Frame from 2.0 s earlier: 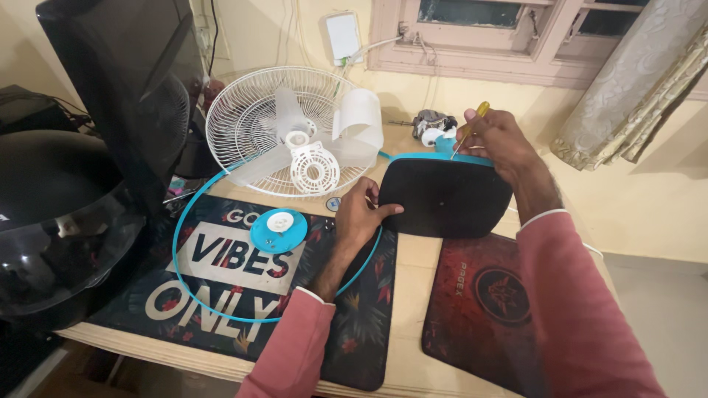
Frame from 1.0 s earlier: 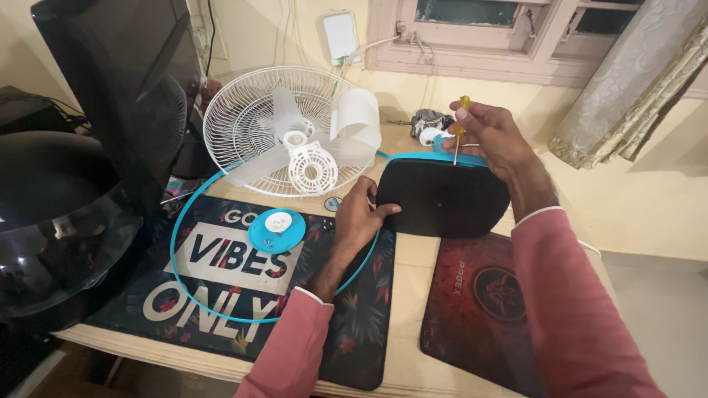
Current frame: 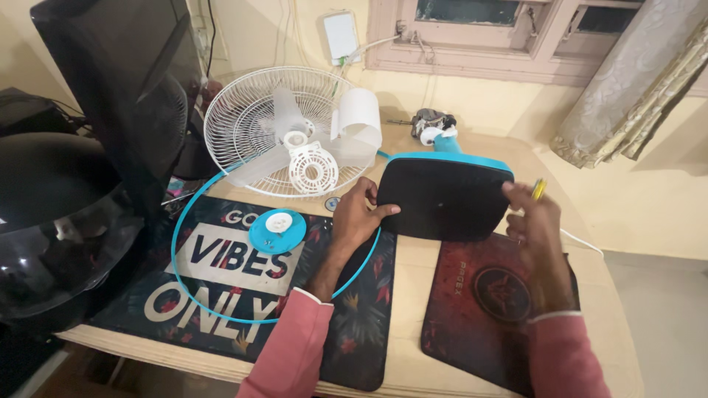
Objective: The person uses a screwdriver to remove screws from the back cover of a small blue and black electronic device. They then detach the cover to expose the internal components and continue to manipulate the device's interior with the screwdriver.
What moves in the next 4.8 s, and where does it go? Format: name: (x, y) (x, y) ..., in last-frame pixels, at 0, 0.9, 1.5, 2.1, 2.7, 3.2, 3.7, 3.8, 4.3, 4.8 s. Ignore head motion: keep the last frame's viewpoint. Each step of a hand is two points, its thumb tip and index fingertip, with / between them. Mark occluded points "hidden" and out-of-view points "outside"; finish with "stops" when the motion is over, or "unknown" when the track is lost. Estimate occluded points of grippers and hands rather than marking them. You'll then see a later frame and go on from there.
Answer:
yellow-handled screwdriver: (535, 196) (528, 218) (501, 225) (520, 230) (521, 229) (516, 231) stops
black vented base cover: (445, 199) (437, 219) (412, 242) (440, 240) (402, 272) (331, 151) (301, 142) (311, 151) (333, 156) (331, 154)
left hand: (398, 210)/(371, 197) (386, 199)/(369, 201) (356, 191)/(363, 203) (407, 241)/(416, 233) (391, 208)/(392, 208) (281, 158)/(279, 149) (257, 158)/(249, 153) (269, 155)/(263, 150) (291, 158)/(285, 143) (297, 168)/(281, 138)
right hand: (514, 186)/(516, 191) (495, 219)/(504, 211) (474, 227)/(477, 223) (501, 234)/(502, 223) (498, 228)/(496, 192) (499, 213)/(486, 198) (503, 210)/(488, 201) stops

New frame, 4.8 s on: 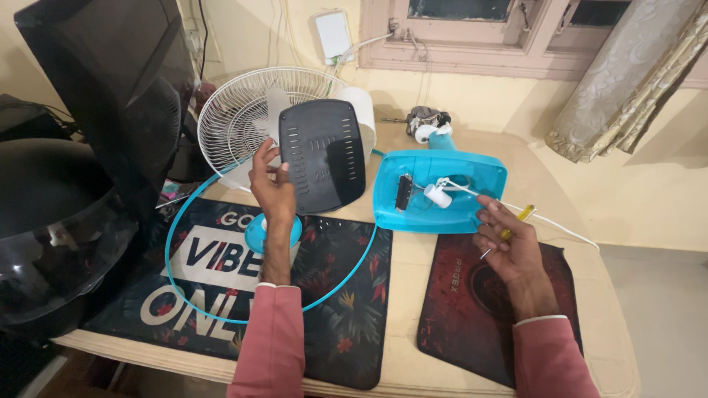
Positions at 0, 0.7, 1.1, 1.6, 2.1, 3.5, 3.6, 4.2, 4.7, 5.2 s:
yellow-handled screwdriver: (509, 231) (510, 231) (510, 231) (509, 231) (509, 232) (451, 214) (436, 204) (413, 202) stops
left hand: (288, 171)/(270, 141) (276, 172)/(264, 149) (288, 175)/(272, 151) (290, 178)/(280, 156) (340, 159)/(341, 154) (410, 200)/(404, 168) (405, 197)/(404, 168) (400, 199)/(404, 169) stops
right hand: (494, 207)/(481, 201) (495, 207)/(482, 202) (497, 206)/(483, 202) (496, 206)/(482, 202) (494, 207)/(482, 202) (438, 213)/(434, 203) (436, 213)/(430, 199) (410, 207)/(413, 203) (411, 203)/(413, 202) (404, 198)/(412, 202)

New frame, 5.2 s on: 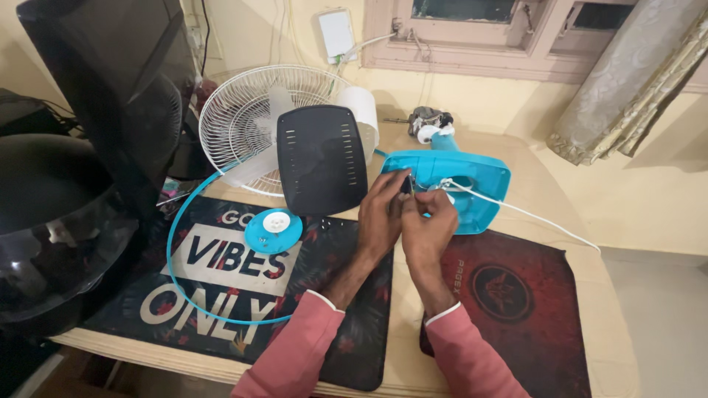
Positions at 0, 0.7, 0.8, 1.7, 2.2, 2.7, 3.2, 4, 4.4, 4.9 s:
right hand: (408, 196)/(416, 200) (405, 198)/(419, 192) (409, 197)/(424, 188) (403, 200)/(406, 188) (420, 194)/(423, 199) (411, 195)/(418, 199) (416, 205)/(421, 195) (416, 195)/(420, 200) stops

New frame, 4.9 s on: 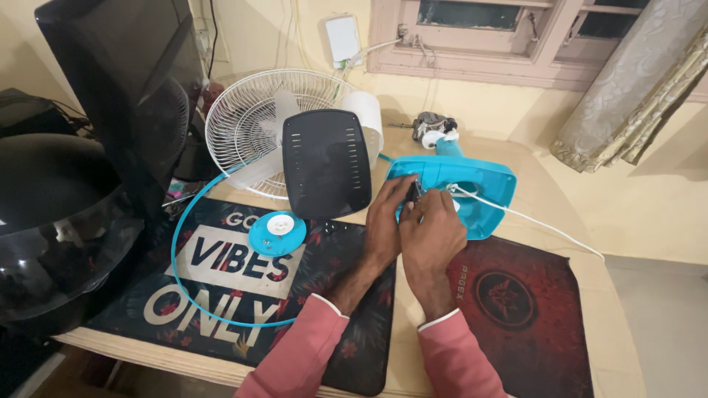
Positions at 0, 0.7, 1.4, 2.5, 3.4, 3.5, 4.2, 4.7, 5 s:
yellow-handled screwdriver: (420, 197) (419, 197) (418, 193) (422, 207) (417, 203) (417, 203) (422, 209) (425, 212) (422, 203)
right hand: (413, 203)/(422, 208) (422, 199)/(411, 206) (414, 199)/(417, 202) (418, 209)/(419, 213) (412, 212)/(416, 207) (411, 212)/(415, 206) (418, 211)/(426, 204) (418, 208)/(423, 212) (428, 208)/(422, 206)

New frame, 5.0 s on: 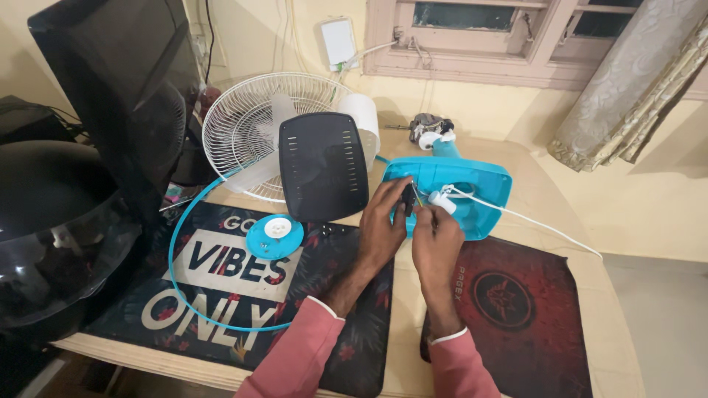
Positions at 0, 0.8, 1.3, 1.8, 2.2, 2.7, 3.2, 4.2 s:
right hand: (426, 209)/(421, 207) (406, 208)/(415, 192) (415, 205)/(405, 207) (414, 200)/(413, 199) (398, 203)/(414, 195) (421, 206)/(420, 199) (414, 202)/(412, 205) (412, 209)/(418, 195)

